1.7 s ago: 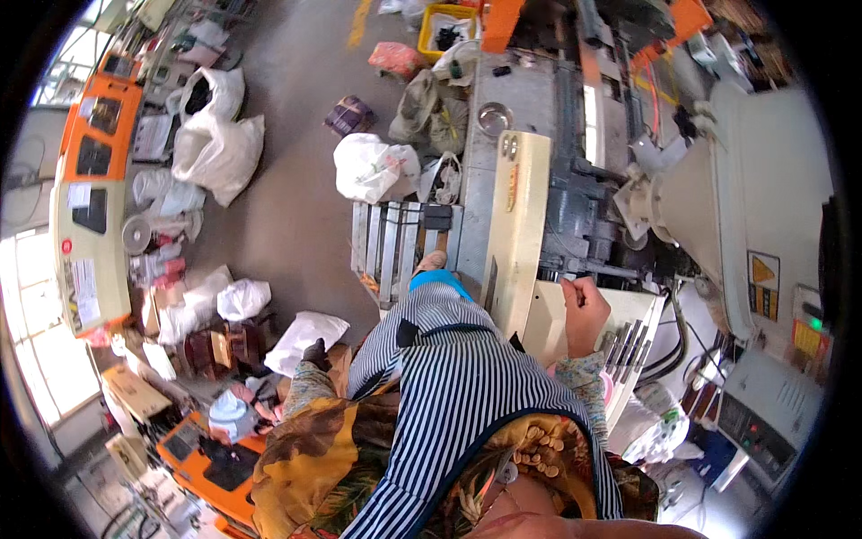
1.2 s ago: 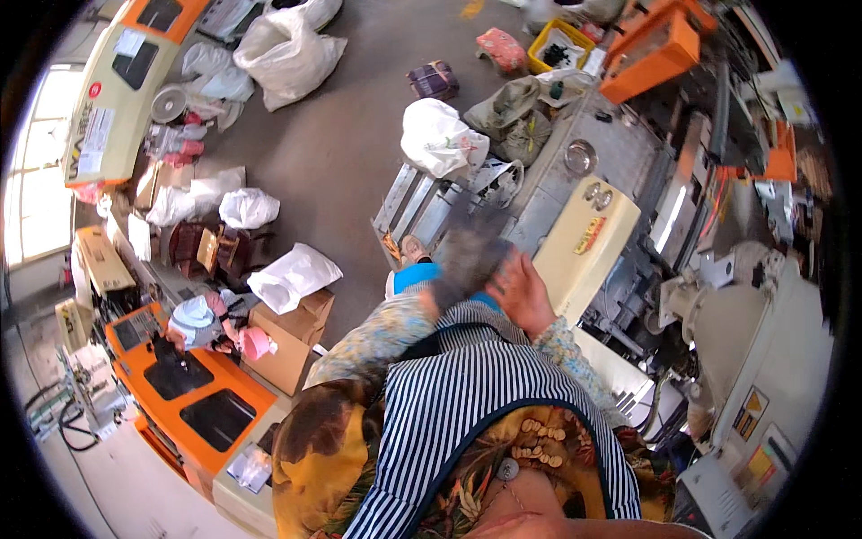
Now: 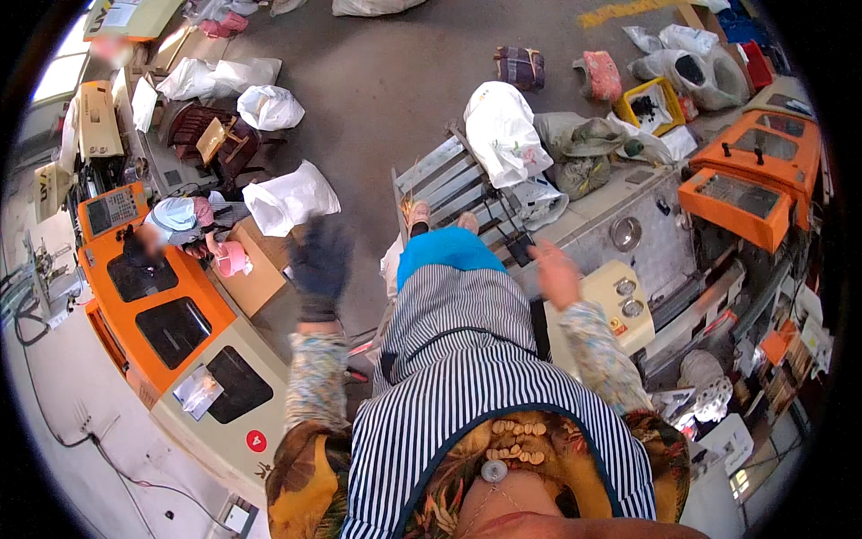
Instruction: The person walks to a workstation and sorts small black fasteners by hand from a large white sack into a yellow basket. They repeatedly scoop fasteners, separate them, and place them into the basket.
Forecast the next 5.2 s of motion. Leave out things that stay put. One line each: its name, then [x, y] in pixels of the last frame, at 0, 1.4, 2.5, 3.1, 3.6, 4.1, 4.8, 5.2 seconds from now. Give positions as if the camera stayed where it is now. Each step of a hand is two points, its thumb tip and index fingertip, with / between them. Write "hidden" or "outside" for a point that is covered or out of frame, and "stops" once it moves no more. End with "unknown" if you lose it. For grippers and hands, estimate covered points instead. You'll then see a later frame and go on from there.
left hand: [313, 249]/[324, 226] [329, 208]/[333, 206] [391, 14]/[394, 14] outside outside outside [643, 20]/[639, 22] [650, 61]/[650, 62]
right hand: [542, 271]/[537, 250] [489, 173]/[493, 171] [428, 13]/[422, 11] outside outside [631, 26]/[631, 29] [648, 75]/[646, 78] [612, 112]/[610, 115]

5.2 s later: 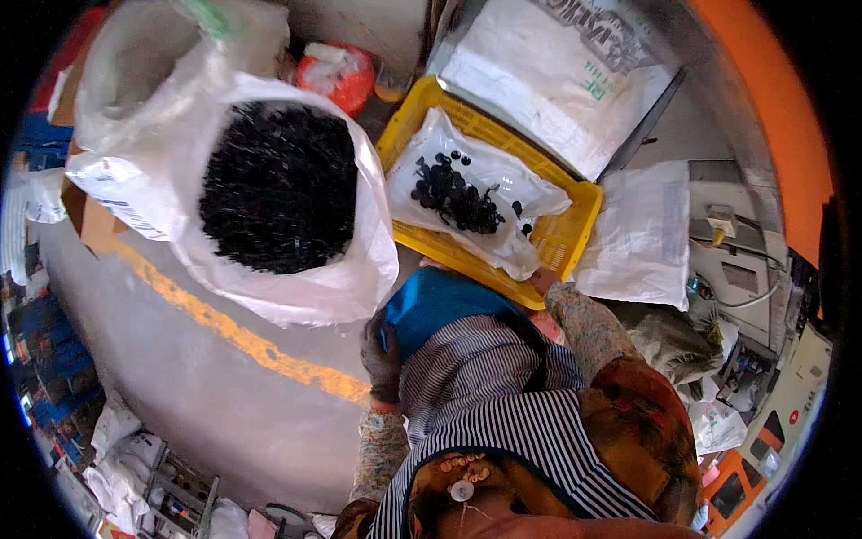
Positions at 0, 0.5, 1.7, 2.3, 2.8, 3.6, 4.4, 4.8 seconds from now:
translucent white plastic scoop: [510, 253] [495, 250] [494, 247] [481, 226] [481, 222] [441, 174] [482, 190] [523, 181]
pile of black plastic discs and sprues: [457, 197] [457, 197] [457, 197] [457, 197] [453, 201] [432, 167] [478, 190] [527, 189]
left hand: [386, 328]/[380, 318] [347, 351]/[334, 339] [336, 363]/[327, 356] [339, 360]/[331, 352] [342, 355]/[336, 348] [344, 374]/[339, 367] [344, 357]/[340, 350] [352, 342]/[345, 333]
right hand: [524, 279]/[529, 277] [509, 248]/[518, 237] [510, 214]/[514, 203] [500, 241]/[502, 230] [503, 240]/[508, 230] [466, 204]/[473, 196] [506, 227]/[512, 217] [551, 216]/[557, 199]

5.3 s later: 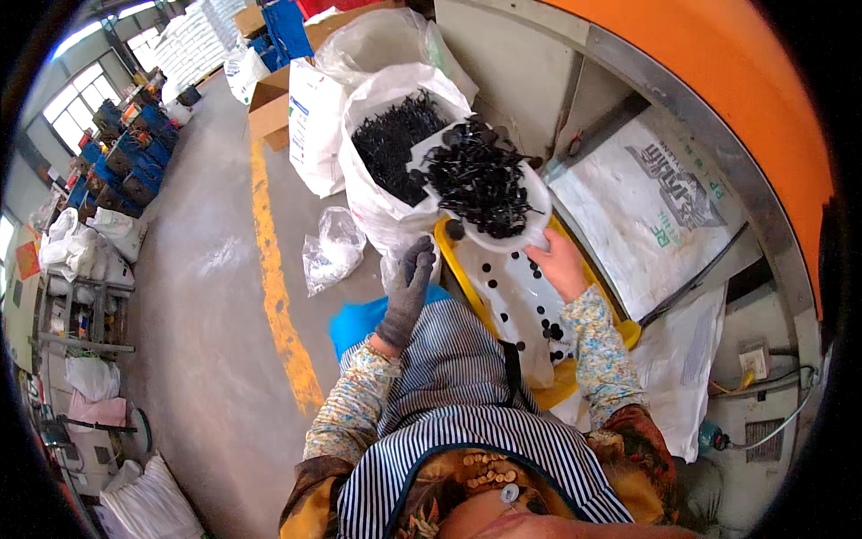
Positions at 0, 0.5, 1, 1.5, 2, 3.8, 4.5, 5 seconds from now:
translucent white plastic scoop: [482, 189] [422, 181] [418, 184] stops
pile of black plastic discs and sprues: [475, 177] [415, 176] [412, 179] stops
handful of black plastic sprues: hidden hidden hidden hidden [407, 201] [379, 257] [374, 294] [361, 304]
left hand: [421, 258]/[423, 241] [388, 232]/[392, 225] [398, 206]/[389, 197] [397, 200]/[389, 194] [395, 200]/[400, 199] [386, 271]/[385, 249] [376, 297]/[381, 283] [363, 302]/[373, 287]
right hand: [523, 248]/[535, 236] [447, 233]/[465, 221] [440, 240]/[453, 234] [455, 169]/[459, 157] [446, 161]/[441, 153] [415, 261]/[407, 241] [407, 287]/[403, 283] [412, 304]/[387, 288]

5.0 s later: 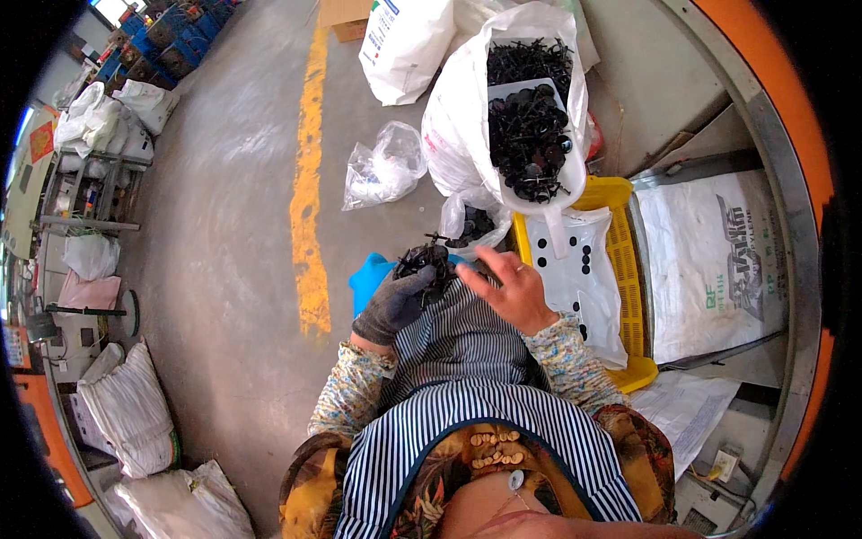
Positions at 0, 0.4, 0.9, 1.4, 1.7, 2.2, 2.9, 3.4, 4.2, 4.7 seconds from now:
handful of black plastic sprues: [426, 267] [435, 284] [435, 286] [423, 301] [427, 287] [429, 291] [438, 354] [429, 354] [399, 293] [418, 274]
left hand: [432, 269]/[444, 248] [434, 298]/[446, 265] [436, 311]/[443, 270] [425, 332]/[435, 287] [436, 308]/[438, 270] [440, 310]/[438, 275] [435, 381]/[459, 347] [415, 381]/[444, 347] [410, 309]/[414, 274] [396, 262]/[416, 242]
right hand: [482, 283]/[466, 262] [484, 265]/[475, 247] [472, 274]/[470, 259] [487, 235]/[490, 232] [471, 250]/[472, 229] [474, 303]/[472, 296] [454, 320]/[443, 310] [465, 339]/[449, 321] [489, 234]/[496, 226] [447, 278]/[437, 252]

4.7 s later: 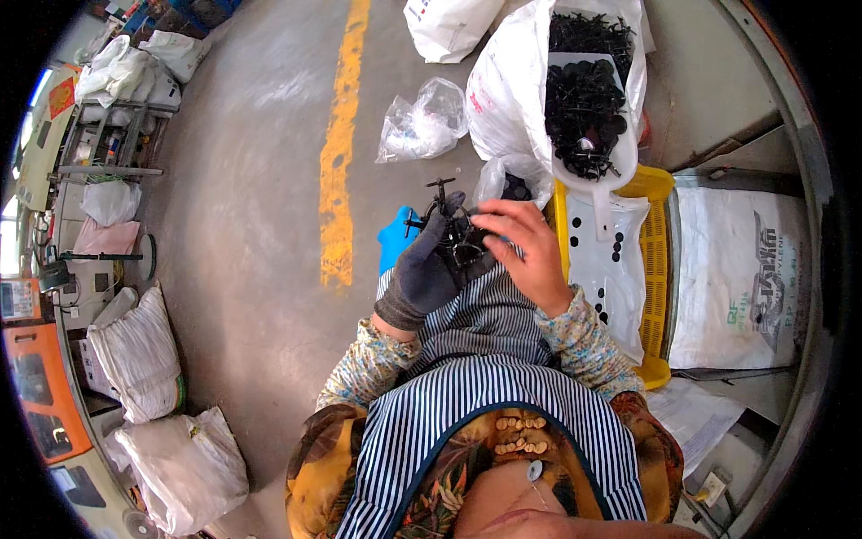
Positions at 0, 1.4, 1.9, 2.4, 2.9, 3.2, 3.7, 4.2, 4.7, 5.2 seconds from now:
handful of black plastic sprues: [455, 236] [449, 233] [442, 233] [437, 224] [419, 219] [429, 216] [545, 133] hidden hidden hidden
small black plastic disc: hidden hidden hidden [463, 250] [535, 206] hidden hidden hidden hidden hidden
left hand: [433, 220]/[457, 202] [480, 252]/[452, 200] [466, 250]/[442, 198] [441, 236]/[453, 205] [382, 217]/[418, 194] [388, 215]/[424, 185] [504, 101]/[543, 95] [574, 27]/[579, 1] [564, 52]/[580, 21] [584, 111]/[580, 74]
right hand: [487, 244]/[480, 215] [496, 253]/[493, 238] [489, 262]/[478, 245] [461, 257]/[464, 246] [533, 207]/[536, 203] [529, 191]/[539, 184] [489, 269]/[489, 252] [547, 253]/[557, 256] [572, 217]/[584, 197] [558, 213]/[565, 193]

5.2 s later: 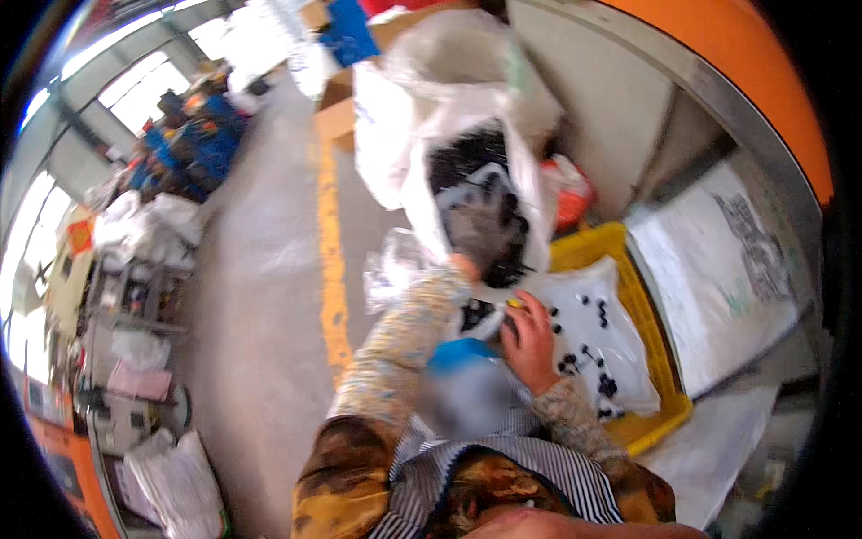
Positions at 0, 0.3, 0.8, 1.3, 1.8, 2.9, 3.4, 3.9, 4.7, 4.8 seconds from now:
handful of black plastic discs and sprues: hidden hidden hidden [488, 196] [506, 211] [490, 213] [504, 214] stops
left hand: [516, 232]/[504, 198] [549, 237]/[536, 202] [529, 232]/[518, 213] [491, 187]/[486, 179] [512, 216]/[515, 197] [508, 229]/[515, 206] [519, 237]/[520, 208] [480, 217]/[494, 202] [509, 234]/[499, 204] [507, 229]/[504, 205]
right hand: [509, 332]/[511, 313] [534, 336]/[537, 326] [520, 374]/[517, 360] [527, 317]/[533, 297] [520, 232]/[526, 218] [537, 227]/[539, 213] [510, 242]/[527, 209] [508, 250]/[528, 222] [526, 234]/[530, 230] [529, 233]/[532, 227]

